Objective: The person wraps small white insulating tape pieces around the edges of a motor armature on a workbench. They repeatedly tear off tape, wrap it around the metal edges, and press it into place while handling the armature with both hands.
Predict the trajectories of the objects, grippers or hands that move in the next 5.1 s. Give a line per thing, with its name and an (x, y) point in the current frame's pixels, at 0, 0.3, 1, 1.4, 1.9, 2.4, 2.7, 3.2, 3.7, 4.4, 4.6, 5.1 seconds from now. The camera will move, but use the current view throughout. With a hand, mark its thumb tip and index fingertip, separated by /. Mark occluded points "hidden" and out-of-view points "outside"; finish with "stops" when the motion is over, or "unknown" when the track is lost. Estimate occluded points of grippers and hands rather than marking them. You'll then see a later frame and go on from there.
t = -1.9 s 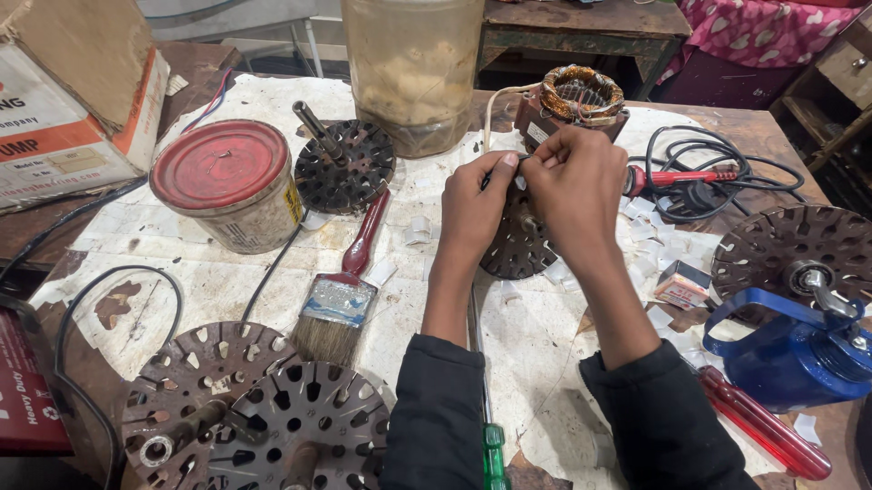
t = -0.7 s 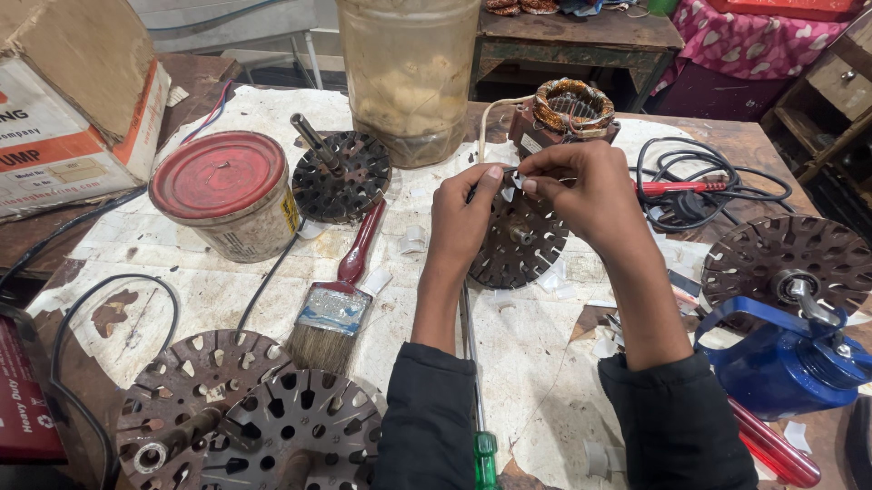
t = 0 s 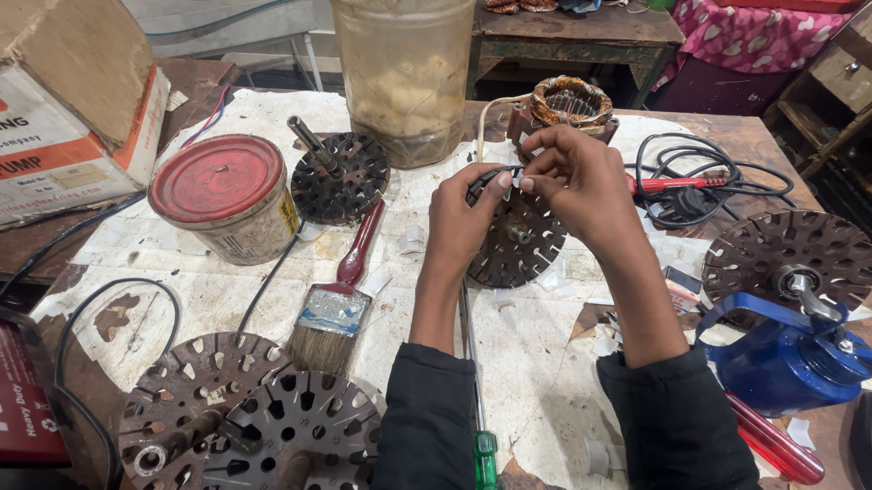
left hand: (509, 176)/(505, 172) (510, 176)/(506, 173) (511, 176)/(508, 172) (512, 174)/(510, 170) (516, 173)/(515, 155) (509, 178)/(513, 160) (509, 177)/(512, 159) (521, 188)/(509, 163) (512, 181)/(501, 169) (516, 173)/(499, 170) (517, 174)/(501, 172) (508, 173)/(493, 172)
right hand: (527, 182)/(528, 151) (528, 180)/(532, 153) (528, 180)/(535, 169) (532, 178)/(532, 169) (540, 178)/(541, 170) (538, 174)/(530, 162) (531, 174)/(532, 167) (521, 177)/(516, 156) (519, 177)/(513, 165) (512, 182)/(505, 164) (513, 185)/(505, 165) (507, 188)/(499, 167)

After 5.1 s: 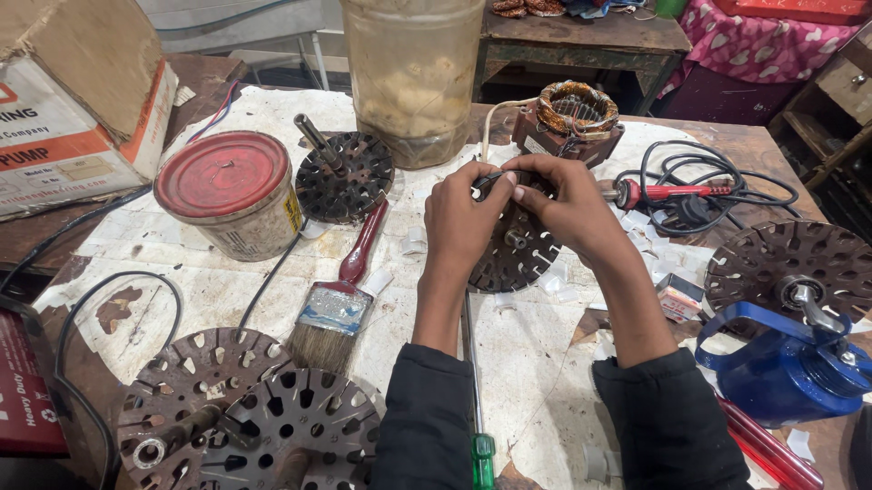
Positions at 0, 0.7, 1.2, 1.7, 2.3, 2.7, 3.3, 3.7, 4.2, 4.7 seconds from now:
left hand: (512, 176)/(497, 176) (509, 178)/(501, 183) (499, 184)/(509, 185) (515, 186)/(521, 190) (497, 191)/(504, 196) (501, 188)/(503, 194) (513, 187)/(517, 193) (509, 188)/(515, 205) (516, 182)/(503, 172) (518, 176)/(494, 179)
right hand: (510, 192)/(503, 170) (511, 195)/(502, 171) (530, 187)/(507, 175) (548, 186)/(523, 181) (527, 190)/(504, 183) (530, 189)/(506, 183) (541, 187)/(515, 182) (535, 188)/(512, 184) (534, 182)/(526, 175) (523, 177)/(518, 175)

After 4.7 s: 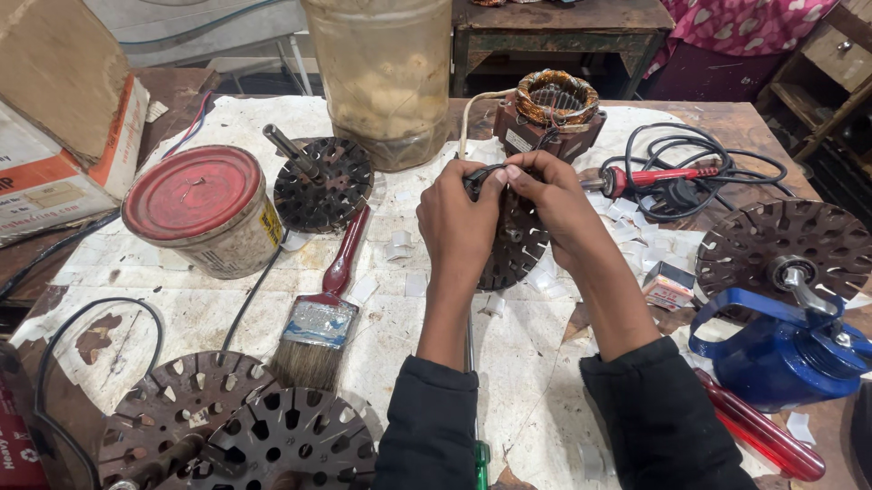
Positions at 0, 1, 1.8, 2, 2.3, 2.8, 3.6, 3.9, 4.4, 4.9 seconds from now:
slotted metal armature disc with shaft: (507, 229) (505, 228) (514, 236) (494, 243) (472, 235) (485, 228) stops
left hand: (504, 170)/(480, 173) (497, 175)/(469, 174) (489, 156)/(453, 180) (509, 167)/(489, 196) (495, 191)/(489, 180) (494, 185)/(493, 169) (483, 172)/(473, 163) stops
right hand: (510, 169)/(504, 168) (506, 170)/(500, 167) (535, 181)/(521, 166) (522, 186)/(511, 156) (493, 177)/(484, 165) (515, 177)/(503, 168) (504, 182)/(497, 172) stops

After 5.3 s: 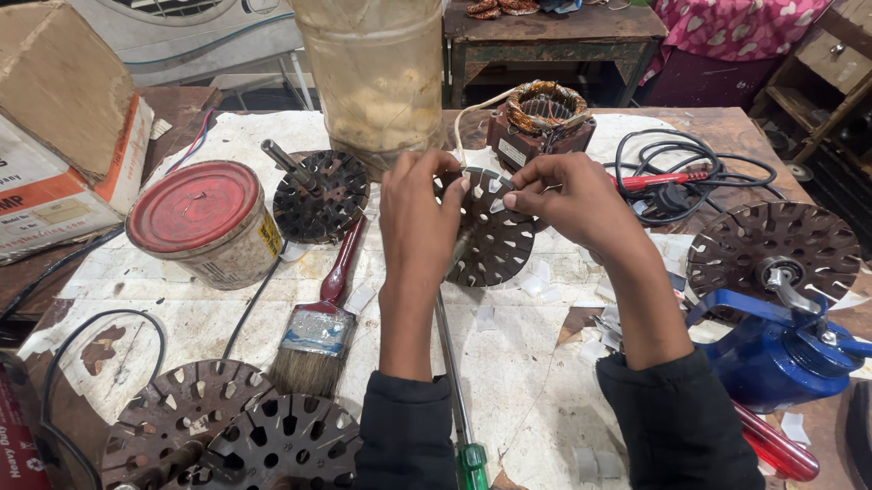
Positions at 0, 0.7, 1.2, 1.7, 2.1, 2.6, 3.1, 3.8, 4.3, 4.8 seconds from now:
slotted metal armature disc with shaft: (480, 229) (488, 232) (488, 231) (485, 229) (495, 228) (504, 221) (493, 221) stops
left hand: (463, 183)/(450, 170) (481, 194)/(484, 187) (488, 189)/(478, 186) (478, 178)/(469, 184) (483, 175)/(475, 179) (518, 154)/(492, 164) (472, 175)/(455, 175) (469, 173)/(448, 174) (473, 174)/(453, 169) (480, 174)/(457, 164)
right hand: (507, 204)/(517, 192) (503, 204)/(515, 198) (496, 205)/(508, 195) (493, 209)/(497, 190) (502, 194)/(508, 180) (514, 159)/(514, 168) (487, 181)/(486, 153) (483, 186)/(483, 156) (488, 181)/(488, 153) (493, 180)/(494, 151)

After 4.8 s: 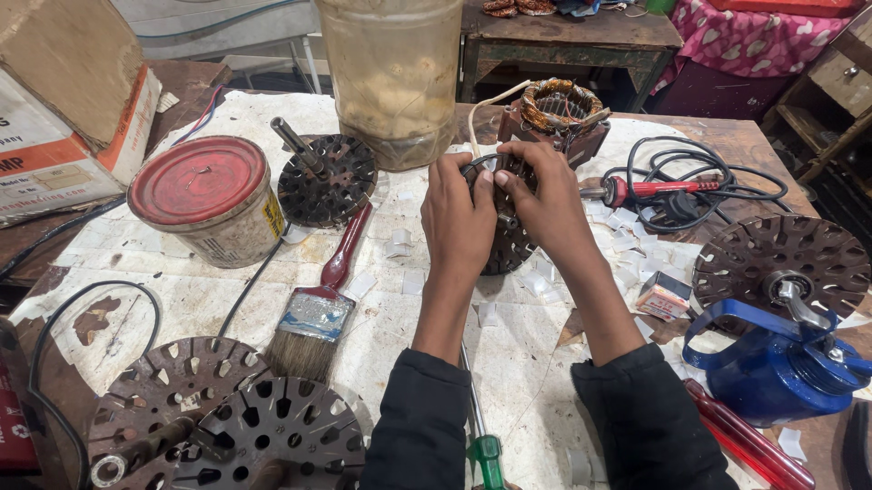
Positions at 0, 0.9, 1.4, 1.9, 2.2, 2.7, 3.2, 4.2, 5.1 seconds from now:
small white insulating piece: hidden hidden (482, 166) (495, 166) (496, 166) (500, 164) hidden hidden (490, 168)
left hand: (488, 171)/(466, 159) (477, 169)/(455, 171) (466, 162)/(460, 167) (483, 169)/(470, 161) (491, 174)/(474, 158) (493, 164)/(474, 158) (494, 163)/(472, 161) (491, 163)/(470, 159) (473, 164)/(470, 168)
right hand: (500, 178)/(503, 149) (492, 181)/(494, 151) (491, 170)/(496, 147) (502, 168)/(504, 156) (504, 168)/(504, 157) (506, 163)/(506, 154) (505, 160)/(506, 156) (503, 163)/(503, 155) (518, 157)/(502, 158)

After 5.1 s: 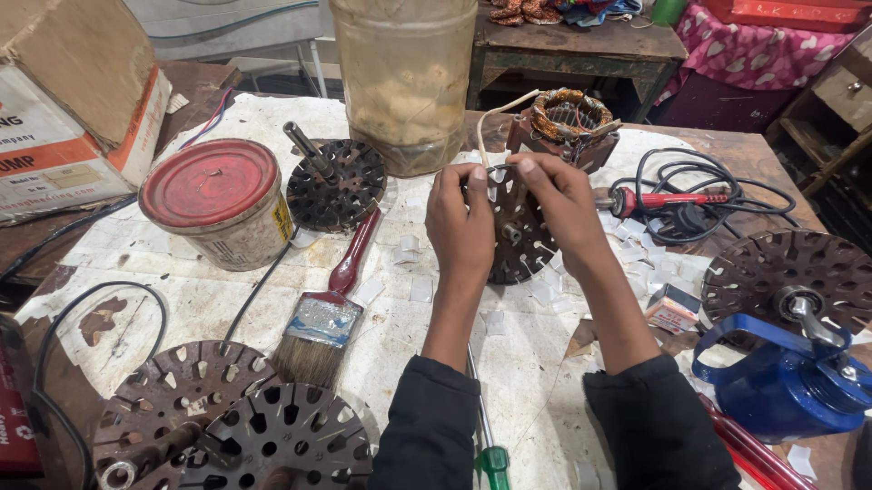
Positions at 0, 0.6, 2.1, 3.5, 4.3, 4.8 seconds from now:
slotted metal armature disc with shaft: (512, 227) (499, 236) (508, 216) (509, 210) (530, 211) (519, 209)
small white insulating piece: (497, 176) hidden (528, 182) hidden hidden hidden
left hand: (480, 171)/(477, 175) (468, 152)/(471, 184) (508, 182)/(512, 160) (520, 182)/(509, 158) (542, 190)/(532, 168) (531, 186)/(517, 164)
right hand: (525, 166)/(509, 166) (531, 176)/(510, 173) (537, 183)/(529, 163) (534, 166)/(530, 168) (556, 169)/(556, 179) (547, 167)/(538, 172)

